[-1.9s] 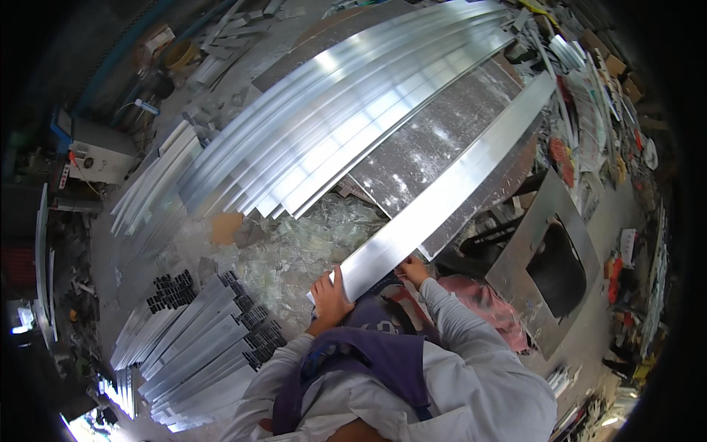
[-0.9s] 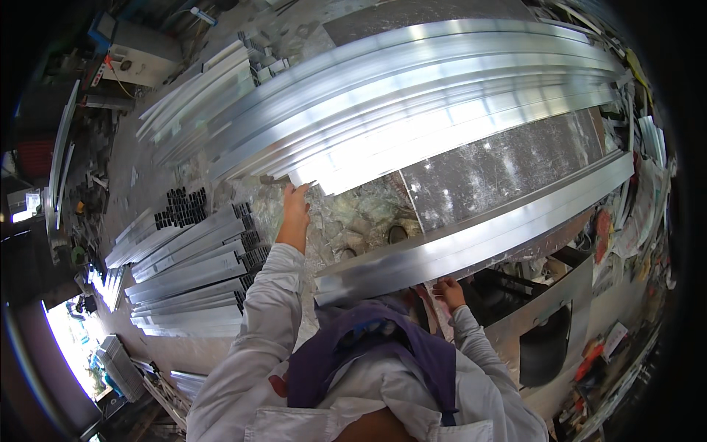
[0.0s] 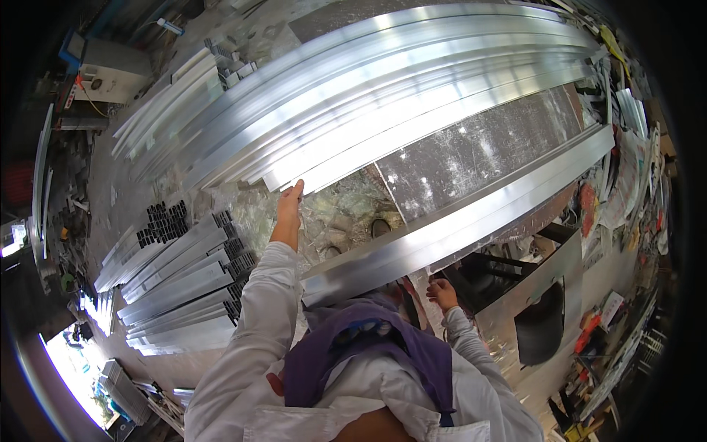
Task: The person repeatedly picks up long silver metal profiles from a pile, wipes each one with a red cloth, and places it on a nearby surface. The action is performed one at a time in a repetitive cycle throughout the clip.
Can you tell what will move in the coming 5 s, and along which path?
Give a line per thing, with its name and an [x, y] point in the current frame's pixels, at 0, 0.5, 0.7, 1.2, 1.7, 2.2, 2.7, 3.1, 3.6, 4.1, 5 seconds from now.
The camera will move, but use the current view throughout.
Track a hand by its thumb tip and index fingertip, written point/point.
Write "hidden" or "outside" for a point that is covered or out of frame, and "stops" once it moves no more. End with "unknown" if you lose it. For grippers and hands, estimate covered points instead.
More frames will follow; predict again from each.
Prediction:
long silver metal profile: [433, 119] [457, 155] [472, 168] [499, 168] [493, 248] [499, 335] [505, 364] [474, 379] [399, 420] [452, 386] [434, 388]
left hand: [301, 180]/[297, 186] [310, 231]/[303, 241] [327, 269]/[319, 268] [367, 284]/[355, 251] [289, 320]/[275, 300] [347, 377]/[349, 354] [384, 404]/[382, 387] [375, 414]/[375, 397] [286, 408]/[285, 398] [344, 408]/[344, 392] [336, 404]/[335, 385]
right hand: [431, 282]/[430, 282] [487, 171]/[472, 169] [499, 144]/[480, 142] [493, 177]/[469, 161] [454, 259]/[458, 233] [439, 355]/[447, 334] [457, 370]/[460, 352] [470, 375]/[483, 367] [348, 407]/[354, 401] [426, 380]/[431, 373] [389, 388]/[393, 386]

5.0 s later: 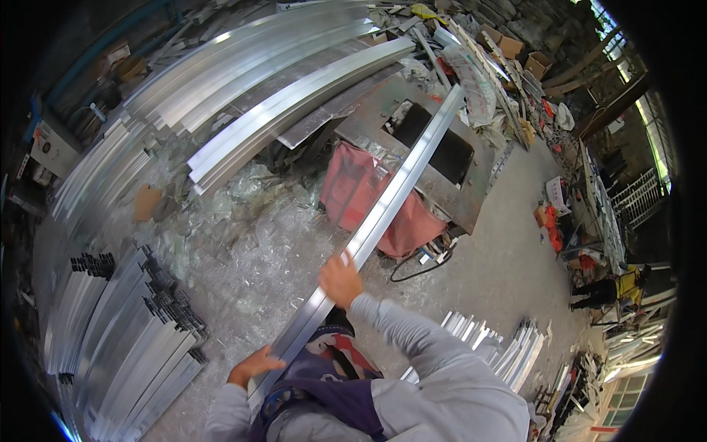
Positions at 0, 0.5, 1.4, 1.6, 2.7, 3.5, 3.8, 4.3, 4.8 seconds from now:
long silver metal profile: [368, 238] [348, 265] [387, 209] [343, 268] [392, 195] [332, 282] [365, 221] [394, 175] [349, 249]
left hand: [284, 364]/[276, 347] [250, 405]/[245, 393] [321, 305]/[311, 289] [258, 388]/[252, 378] [363, 256]/[342, 248] [241, 419]/[232, 408] [290, 337]/[275, 327] [374, 214]/[354, 216] [267, 370]/[257, 361]
right hand: [321, 279]/[325, 275] [291, 349]/[272, 337] [366, 234]/[362, 230] [290, 335]/[287, 330] [404, 171]/[397, 161] [269, 363]/[267, 360] [335, 255]/[330, 254] [408, 145]/[406, 141] [302, 306]/[300, 303]

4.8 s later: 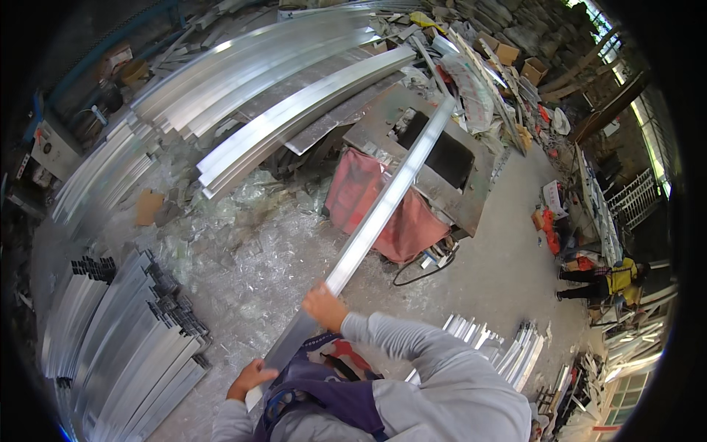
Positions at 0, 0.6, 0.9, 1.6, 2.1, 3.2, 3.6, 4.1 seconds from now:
long silver metal profile: [356, 252] [364, 232] [396, 191] [322, 320] [360, 261] [343, 282] [344, 280] [402, 189]
left hand: [275, 373]/[264, 366] [298, 346]/[277, 332] [352, 281]/[336, 270] [278, 398]/[270, 386] [287, 372]/[271, 360] [249, 414]/[238, 404] [244, 411]/[238, 409] [370, 256]/[359, 254]
right hand: [311, 309]/[309, 305] [332, 263]/[328, 263] [393, 189]/[388, 184] [319, 323]/[314, 321] [333, 292]/[323, 289] [288, 351]/[284, 346] [294, 350]/[287, 346] [413, 186]/[407, 173]

